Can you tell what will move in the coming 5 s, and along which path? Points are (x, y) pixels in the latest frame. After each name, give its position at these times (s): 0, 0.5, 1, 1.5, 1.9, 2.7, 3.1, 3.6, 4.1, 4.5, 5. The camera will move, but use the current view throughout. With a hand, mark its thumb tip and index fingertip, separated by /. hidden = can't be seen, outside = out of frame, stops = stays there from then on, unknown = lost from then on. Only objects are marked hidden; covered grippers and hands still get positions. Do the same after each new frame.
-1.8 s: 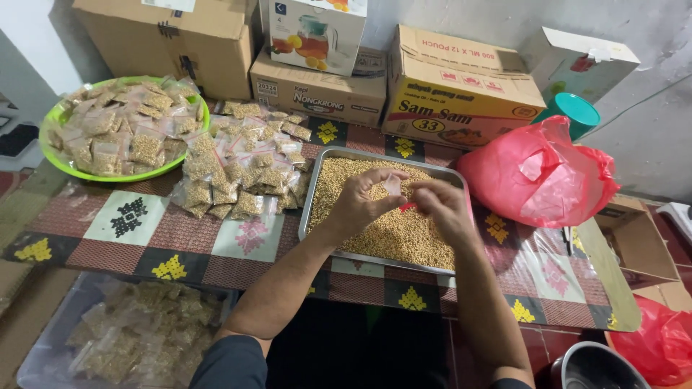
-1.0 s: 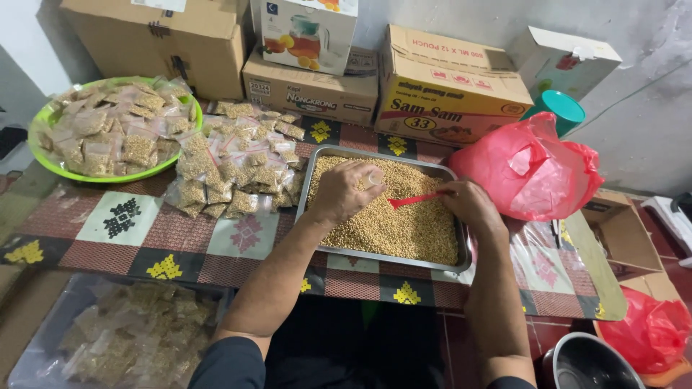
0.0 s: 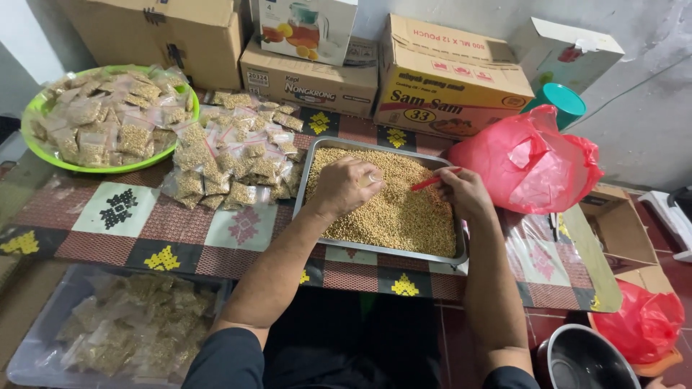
red plastic spoon: (428, 182) (431, 175) (424, 171) (415, 169) (422, 179) (418, 171) (417, 184) (410, 186) stops
small clear zip bag: (369, 179) (371, 184) (374, 188) (373, 185) (373, 182) (374, 184) (375, 179) (381, 186) (390, 186) stops
left hand: (382, 182)/(375, 180) (381, 188)/(372, 185) (386, 195)/(375, 190) (384, 191)/(372, 186) (384, 188)/(375, 180) (384, 194)/(372, 188) (392, 181)/(390, 177) (380, 199)/(383, 153) (387, 183)/(388, 183) (391, 191)/(393, 190) (390, 189)/(394, 187)
right hand: (441, 170)/(436, 171) (452, 164)/(445, 164) (447, 160)/(438, 161) (440, 160)/(432, 159) (442, 164)/(436, 168) (443, 160)/(436, 160) (434, 171)/(431, 177) (396, 184)/(392, 168) (392, 178)/(392, 181) (399, 178)/(397, 180) (390, 184)/(387, 183)

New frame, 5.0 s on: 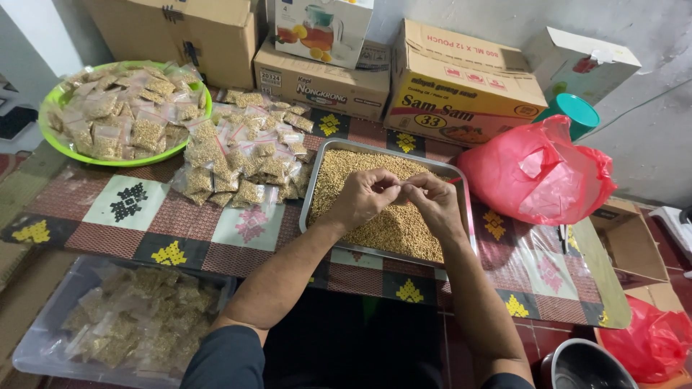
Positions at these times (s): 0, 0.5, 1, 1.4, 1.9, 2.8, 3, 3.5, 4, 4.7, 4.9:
small clear zip bag: (401, 193) (398, 194) (351, 158) (291, 136) hidden hidden hidden hidden hidden hidden hidden
small clear zip bag: hidden hidden hidden hidden hidden (443, 161) (433, 168) (419, 190) (419, 188) (409, 187) (397, 178)
left hand: (400, 192)/(403, 191) (399, 190)/(403, 190) (356, 154)/(361, 158) (295, 131)/(296, 127) (368, 114)/(367, 116) (440, 160)/(442, 163) (425, 170)/(425, 176) (429, 203)/(428, 175) (420, 199)/(419, 176) (418, 197)/(416, 180) (418, 182)/(412, 171)
right hand: (399, 187)/(397, 186) (397, 188)/(394, 186) (474, 166)/(470, 162) (538, 191)/(525, 197) (547, 187)/(537, 183) (440, 176)/(438, 176) (441, 171)/(437, 173) (422, 184)/(422, 192) (423, 185)/(418, 191) (425, 191)/(419, 186) (459, 171)/(450, 165)

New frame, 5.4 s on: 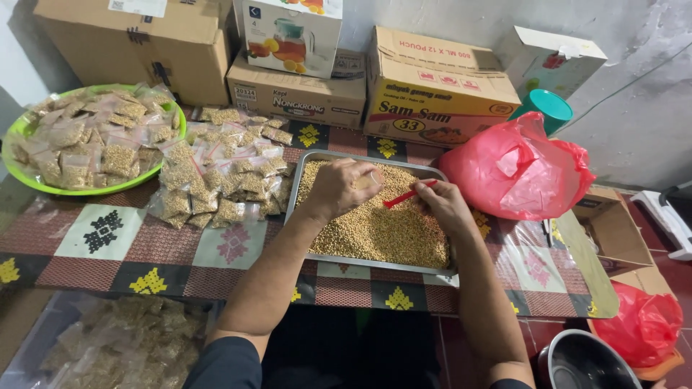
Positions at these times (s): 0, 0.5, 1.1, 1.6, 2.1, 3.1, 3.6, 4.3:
red plastic spoon: (408, 196) (414, 190) (418, 184) (418, 189) (420, 183) (372, 232) stops
small clear zip bag: (368, 180) (371, 194) (378, 191) (371, 187) (368, 192) (370, 195) (385, 198) (387, 204)
left hand: (382, 188)/(374, 176) (381, 198)/(374, 195) (382, 205)/(372, 195) (383, 195)/(379, 187) (379, 201)/(372, 191) (380, 196)/(382, 195) (393, 204)/(396, 198) (390, 204)/(393, 202)
right hand: (418, 184)/(412, 187) (432, 177)/(426, 180) (441, 172)/(433, 173) (440, 172)/(432, 181) (446, 170)/(440, 174) (403, 198)/(392, 188) (389, 204)/(388, 198) (392, 200)/(394, 198)

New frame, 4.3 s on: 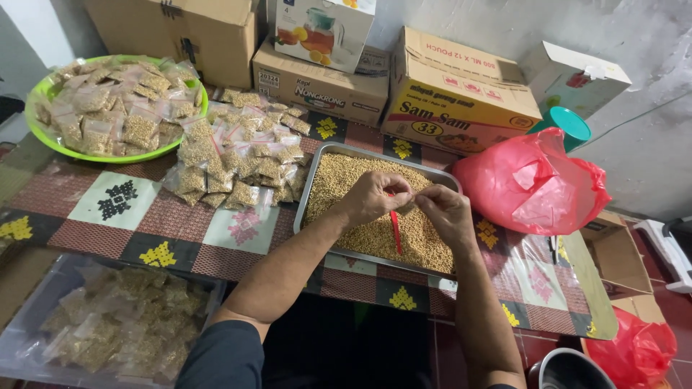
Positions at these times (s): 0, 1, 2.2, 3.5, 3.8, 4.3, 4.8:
left hand: (410, 202)/(413, 200) (414, 201)/(417, 204) (413, 197)/(418, 199) (305, 156)/(291, 147) (307, 145)/(294, 126) (395, 160)/(389, 145) (430, 212)/(425, 185)
right hand: (412, 198)/(414, 197) (410, 199)/(410, 197) (409, 195)/(409, 195) (525, 193)/(523, 188) (528, 198)/(522, 188) (520, 171)/(528, 164) (433, 181)/(437, 170)

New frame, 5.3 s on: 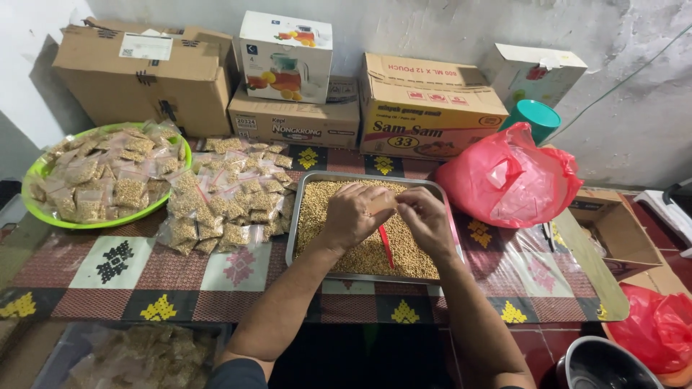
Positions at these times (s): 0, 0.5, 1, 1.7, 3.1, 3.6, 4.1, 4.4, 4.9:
red plastic spoon: (386, 243) (386, 243) (381, 233) (410, 203) (409, 197) (412, 193) (404, 193) (368, 219) (369, 244)
small clear zip bag: (382, 202) (369, 198) (353, 187) (357, 194) (365, 202) (365, 204) (365, 201) (362, 190) (383, 208)
left hand: (395, 210)/(388, 194) (380, 199)/(375, 184) (367, 195)/(360, 177) (367, 195)/(364, 186) (373, 210)/(368, 197) (370, 212)/(366, 203) (369, 203)/(365, 206) (367, 193)/(373, 185) (376, 214)/(390, 186)
right hand: (396, 205)/(395, 199) (404, 211)/(399, 202) (390, 262)/(378, 262) (432, 187)/(426, 189) (437, 184)/(432, 185) (441, 182)/(437, 182) (444, 187)/(439, 185) (387, 234)/(380, 224) (393, 212)/(392, 202)

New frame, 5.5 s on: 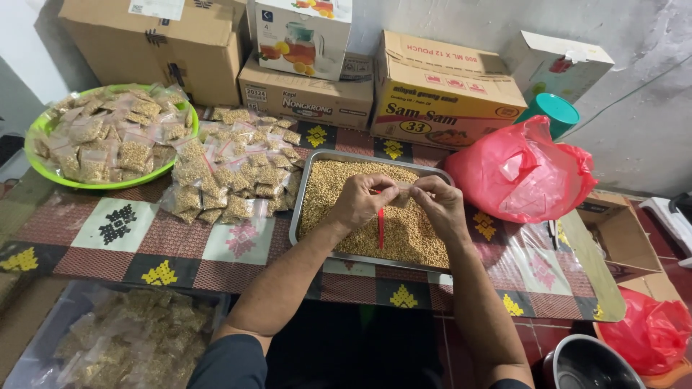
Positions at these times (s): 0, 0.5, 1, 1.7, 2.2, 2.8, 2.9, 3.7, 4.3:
small clear zip bag: (401, 196) (401, 198) (400, 199) (402, 199) (407, 197) (354, 158) (301, 145) hidden hidden
left hand: (402, 191)/(403, 189) (398, 198)/(402, 198) (399, 201)/(400, 202) (402, 196)/(405, 195) (406, 205)/(408, 203) (362, 161)/(361, 165) (304, 146)/(307, 152) (313, 158)/(311, 154) (324, 158)/(324, 153)
right hand: (407, 189)/(409, 189) (400, 197)/(400, 194) (401, 199)/(401, 197) (406, 196)/(405, 193) (406, 196)/(406, 194) (468, 184)/(461, 177) (551, 176)/(534, 178) (529, 179)/(526, 180) (572, 177)/(581, 167)

